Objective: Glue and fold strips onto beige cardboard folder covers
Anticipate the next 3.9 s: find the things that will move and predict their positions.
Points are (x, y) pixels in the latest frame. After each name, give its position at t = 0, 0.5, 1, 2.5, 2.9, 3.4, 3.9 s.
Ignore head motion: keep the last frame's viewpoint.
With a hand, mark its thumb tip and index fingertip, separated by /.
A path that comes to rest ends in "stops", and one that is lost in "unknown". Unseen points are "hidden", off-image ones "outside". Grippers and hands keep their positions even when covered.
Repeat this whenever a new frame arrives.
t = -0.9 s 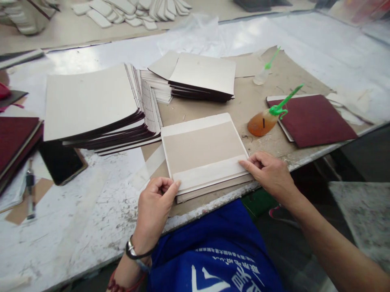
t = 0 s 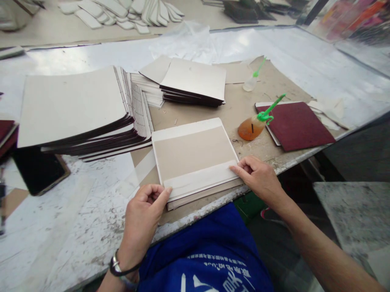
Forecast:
left hand: (174, 187)/(166, 195) (172, 187)/(166, 196) (171, 187)/(165, 195) (167, 201)/(177, 188) stops
right hand: (233, 167)/(242, 173) (233, 167)/(242, 174) (231, 167)/(242, 174) (220, 198)/(217, 176) (212, 206)/(208, 183) (214, 204)/(208, 183) (216, 204)/(208, 183)

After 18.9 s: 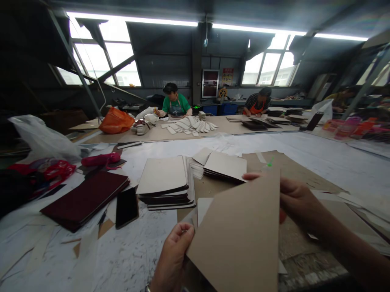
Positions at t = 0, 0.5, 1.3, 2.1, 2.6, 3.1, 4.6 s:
beige cardboard sheet: (241, 234) (237, 236) (234, 230) (231, 233) stops
left hand: (196, 227)/(194, 231) (187, 221)/(181, 222) (206, 240)/(200, 238) (208, 251)/(200, 246) (208, 252)/(198, 246) (212, 252)/(199, 247) (202, 255)/(202, 247)
right hand: (259, 186)/(247, 179) (281, 238)/(280, 258) (272, 241)/(283, 257) (270, 243)/(277, 257) (270, 244)/(273, 256) (270, 244)/(274, 256) (266, 244)/(274, 256)

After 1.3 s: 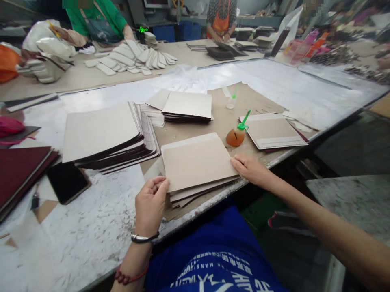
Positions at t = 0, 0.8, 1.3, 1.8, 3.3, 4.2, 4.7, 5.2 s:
left hand: (170, 180)/(166, 180) (175, 187)/(168, 186) (175, 188)/(168, 186) (179, 187)/(169, 187) (171, 192)/(170, 186) (176, 187)/(171, 186) (179, 188)/(168, 187) (179, 185)/(171, 185)
right hand: (232, 160)/(239, 169) (230, 163)/(234, 171) stops

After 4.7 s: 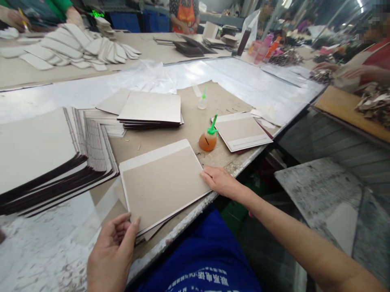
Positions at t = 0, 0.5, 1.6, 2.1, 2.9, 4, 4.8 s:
left hand: (140, 219)/(130, 216) (139, 217)/(131, 215) (141, 219)/(131, 216) (138, 218)/(130, 216) (138, 218)/(130, 217) (134, 220)/(130, 218) (129, 226)/(157, 207)

